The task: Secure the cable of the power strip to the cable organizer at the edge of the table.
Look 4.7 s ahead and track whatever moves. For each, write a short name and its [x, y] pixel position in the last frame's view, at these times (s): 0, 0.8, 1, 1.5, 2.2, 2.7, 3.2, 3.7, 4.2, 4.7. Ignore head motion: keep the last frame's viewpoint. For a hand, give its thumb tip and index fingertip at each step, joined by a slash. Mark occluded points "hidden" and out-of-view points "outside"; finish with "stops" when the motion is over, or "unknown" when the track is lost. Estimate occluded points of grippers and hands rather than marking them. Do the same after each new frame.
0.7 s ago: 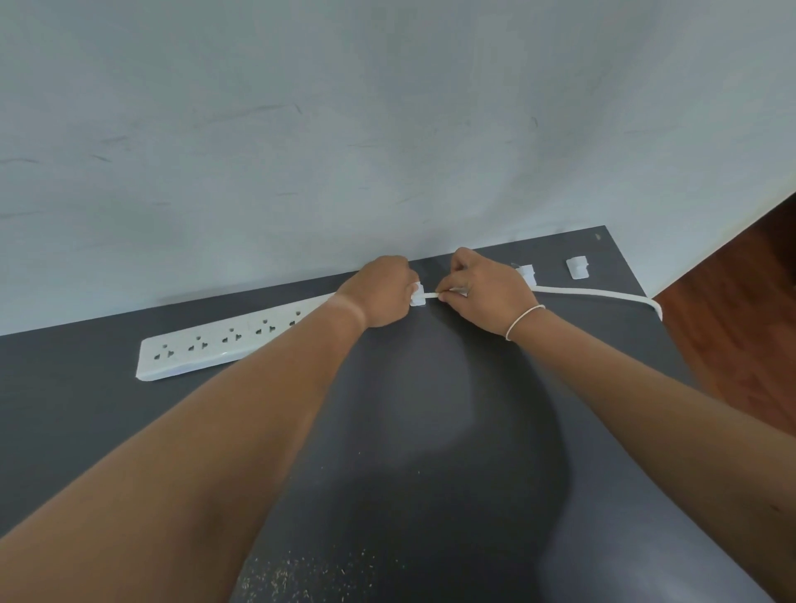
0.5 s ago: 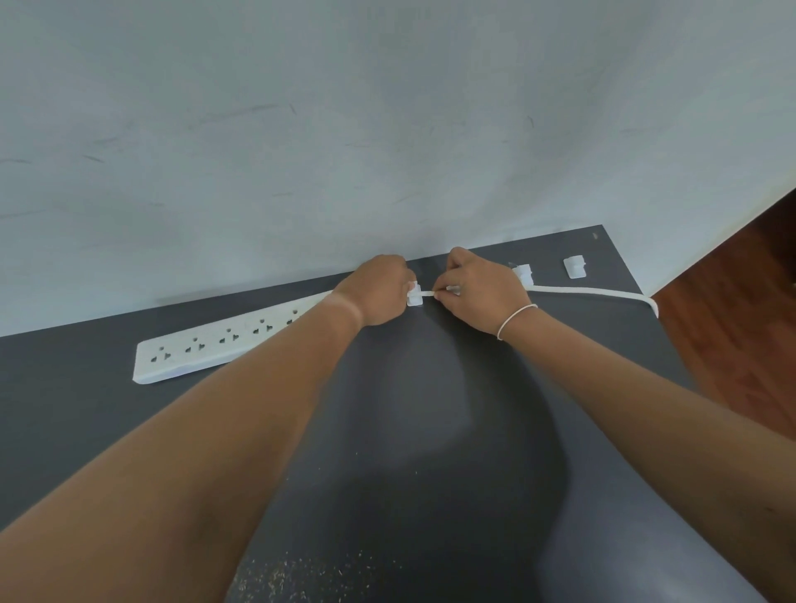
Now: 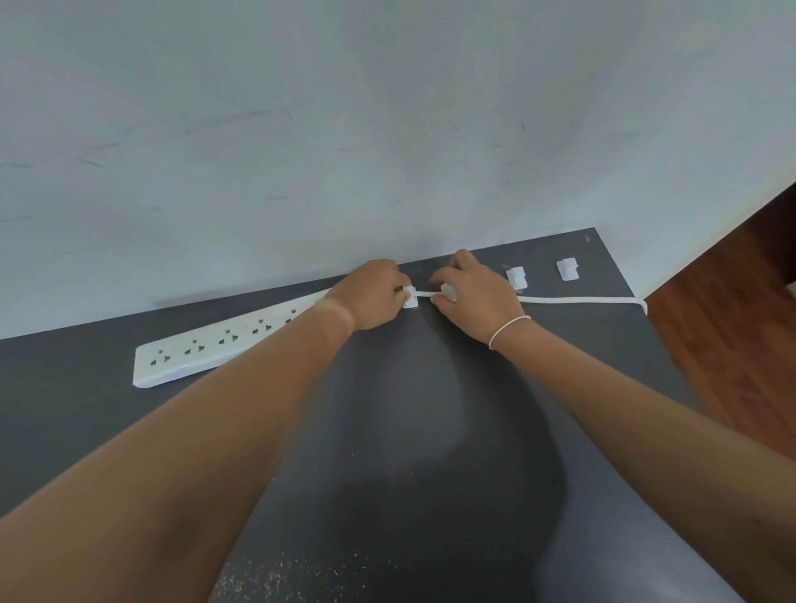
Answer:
white power cable: [473, 296] [464, 296] [463, 296] [460, 292] [459, 286] [478, 289] [500, 285] [502, 280] [502, 277] [516, 278]
left hand: [404, 287]/[406, 303] [448, 281]/[440, 304] [446, 284]/[445, 296] [444, 286]/[443, 294] [447, 283]/[441, 300] [481, 271]/[475, 272] [520, 269]/[517, 286] [513, 268]/[505, 278] [515, 264]/[509, 282] [531, 267]/[527, 276]
right hand: [436, 290]/[435, 281] [482, 288]/[477, 292] [481, 286]/[475, 291] [484, 277]/[474, 283] [485, 273]/[483, 275] [559, 286]/[553, 277] [552, 279]/[545, 277] [552, 264]/[540, 266] [549, 262]/[538, 266] [607, 272]/[600, 263]

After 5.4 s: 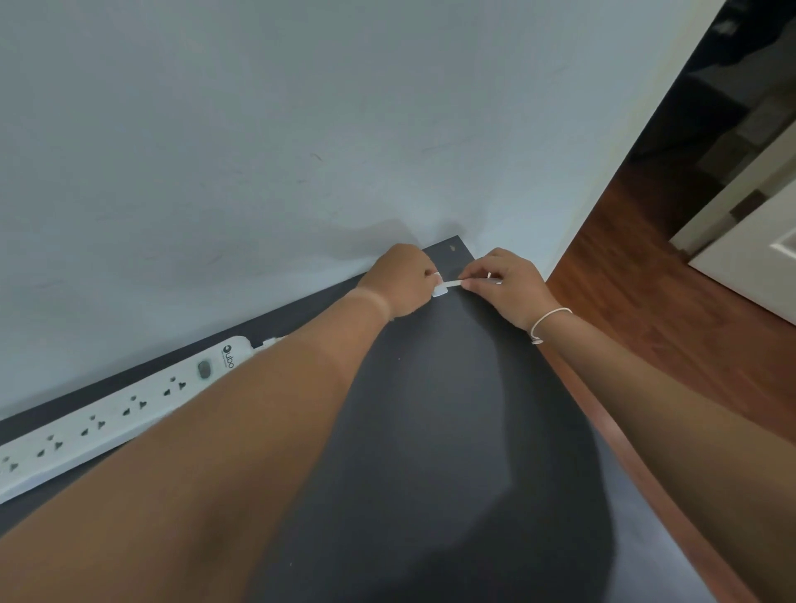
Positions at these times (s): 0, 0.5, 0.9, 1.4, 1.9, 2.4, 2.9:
white power strip: [117, 418] [117, 418] [117, 418] [117, 418] [150, 397] [177, 391] [158, 389]
white power cable: [445, 285] [446, 280] [446, 275] [382, 301] [420, 281] stops
left hand: [433, 270]/[436, 290] [421, 268]/[419, 284] [430, 270]/[424, 286] [355, 300]/[350, 283] [102, 437]/[97, 379] [7, 488]/[17, 430] outside
right hand: [466, 281]/[459, 280] [461, 272]/[454, 275] [460, 266]/[454, 266] [427, 270]/[422, 252] [241, 359]/[236, 320] [201, 401]/[195, 363] [161, 391]/[164, 347]

